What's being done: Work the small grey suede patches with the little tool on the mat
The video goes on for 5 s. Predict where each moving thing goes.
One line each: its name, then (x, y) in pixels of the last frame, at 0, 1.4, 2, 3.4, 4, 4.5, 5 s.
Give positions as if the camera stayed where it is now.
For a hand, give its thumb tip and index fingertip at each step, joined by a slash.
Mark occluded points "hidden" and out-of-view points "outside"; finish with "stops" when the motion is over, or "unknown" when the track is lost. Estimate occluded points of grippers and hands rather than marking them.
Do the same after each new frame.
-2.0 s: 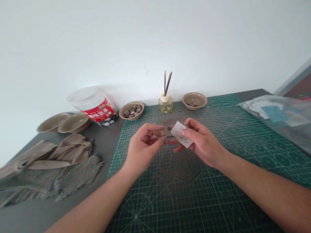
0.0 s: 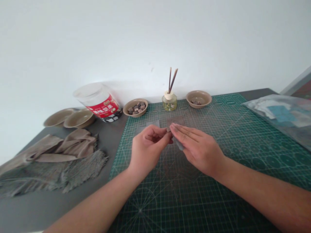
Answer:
small grey square patch: (178, 142) (179, 138) (180, 132) (186, 137) (185, 137) (184, 140) (184, 143)
small brown faceted bead: (169, 130) (168, 130) (167, 129) (173, 136) (175, 136) (175, 139) (174, 141)
left hand: (171, 134)/(167, 138) (170, 135)/(166, 138) (169, 134)/(162, 136) (178, 142)/(175, 136) (178, 144)/(176, 137) (178, 146)/(177, 140) (179, 147)/(178, 142)
right hand: (181, 143)/(165, 130) (183, 141)/(168, 127) (181, 134)/(180, 129) (181, 142)/(175, 139) (180, 142)/(174, 138) stops

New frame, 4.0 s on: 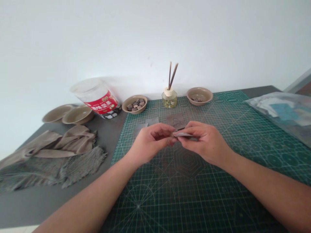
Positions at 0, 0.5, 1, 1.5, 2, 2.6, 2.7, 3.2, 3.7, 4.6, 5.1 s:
small grey square patch: (185, 135) (183, 137) (183, 141) (183, 142) (183, 143) (182, 140) (182, 140) (183, 142) (183, 139) (178, 149) (180, 155)
small brown faceted bead: (174, 134) (175, 137) (173, 138) (173, 138) (173, 139) (174, 139) (174, 139) (173, 139) (174, 137) (172, 138) (170, 147)
left hand: (177, 141)/(176, 135) (178, 144)/(177, 138) (178, 145)/(177, 139) (178, 146)/(178, 139) (177, 146)/(177, 140) (177, 148)/(179, 140) (177, 148)/(179, 140) (178, 147)/(177, 142) (180, 147)/(178, 143) (169, 143)/(165, 137) (167, 150)/(169, 140)
right hand: (180, 140)/(173, 136) (180, 141)/(173, 138) (181, 142)/(172, 138) (181, 143)/(173, 139) (180, 143)/(173, 139) (180, 145)/(172, 141) (180, 145)/(172, 142) (180, 144)/(172, 139) (180, 142)/(173, 139) (175, 153)/(174, 135) (181, 149)/(179, 140)

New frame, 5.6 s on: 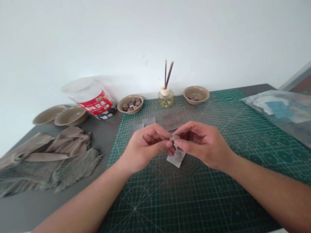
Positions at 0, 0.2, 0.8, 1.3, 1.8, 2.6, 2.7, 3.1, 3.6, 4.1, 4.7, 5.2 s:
small brown faceted bead: (175, 138) (176, 139) (179, 149) (174, 153) (180, 149) (179, 149) (176, 155) (177, 154) (178, 149) (183, 153) (182, 148) (179, 146)
left hand: (171, 146)/(169, 142) (172, 143)/(171, 141) (175, 157)/(179, 148) (177, 161)/(174, 150) stops
right hand: (176, 147)/(175, 140) (178, 141)/(179, 138) (185, 158)/(183, 157) (180, 159)/(177, 160) (182, 158)/(182, 160) (181, 158)/(181, 161) (181, 160)/(181, 163) (178, 159)/(177, 161) (183, 156)/(182, 158) (185, 157)/(183, 159) (182, 154)/(181, 155) (182, 151)/(180, 152)

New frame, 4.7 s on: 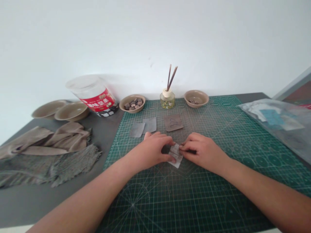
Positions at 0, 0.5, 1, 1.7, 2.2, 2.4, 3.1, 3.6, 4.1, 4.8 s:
small brown faceted bead: (181, 148) (178, 146) (180, 152) (181, 151) (178, 153) (173, 154) (170, 137) (172, 138) (172, 142) (172, 143)
left hand: (175, 162)/(172, 148) (175, 163)/(173, 148) (175, 162)/(173, 148) (176, 163)/(173, 148) (176, 163)/(173, 149) (176, 162)/(174, 148) (171, 144)/(171, 138) (172, 146)/(171, 141) (174, 148)/(172, 144) (173, 148)/(172, 145)
right hand: (180, 154)/(180, 155) (181, 151)/(178, 151) (180, 156)/(180, 158) (182, 158)/(182, 160) (179, 159)/(179, 161) (177, 158)/(176, 158) (174, 140)/(173, 134) (175, 144)/(176, 138) (176, 145)/(176, 141) (176, 146)/(177, 143)

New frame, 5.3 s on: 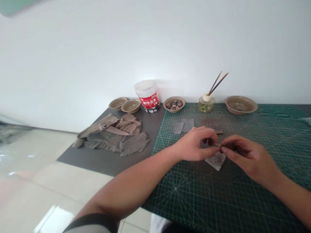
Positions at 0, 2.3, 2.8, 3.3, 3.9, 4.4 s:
small brown faceted bead: (218, 146) (217, 147) (217, 146) (211, 136) (209, 136) (207, 132)
left hand: (221, 152)/(217, 148) (219, 151)/(216, 150) (218, 150)/(215, 149) (211, 139)/(209, 140) (211, 138)/(207, 139) (209, 135)/(205, 136)

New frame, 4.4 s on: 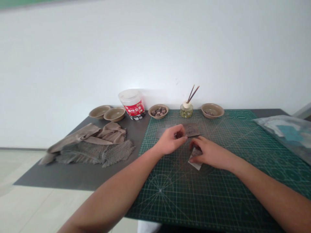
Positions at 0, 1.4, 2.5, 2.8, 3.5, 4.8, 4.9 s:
small grey square patch: (196, 159) (199, 145) (201, 140) (201, 140) (202, 140) (202, 144) (202, 143)
small brown faceted bead: (185, 135) (186, 130) (192, 139) (192, 140) stops
left hand: (187, 138)/(184, 139) (188, 133)/(185, 133) (193, 143)/(190, 141) (193, 146)/(191, 143) (196, 149)/(192, 142) stops
right hand: (192, 160)/(191, 151) (195, 153)/(196, 154) (198, 143)/(196, 142) (197, 143)/(195, 141) (197, 144)/(195, 140) (197, 147)/(192, 144) (197, 146)/(193, 144)

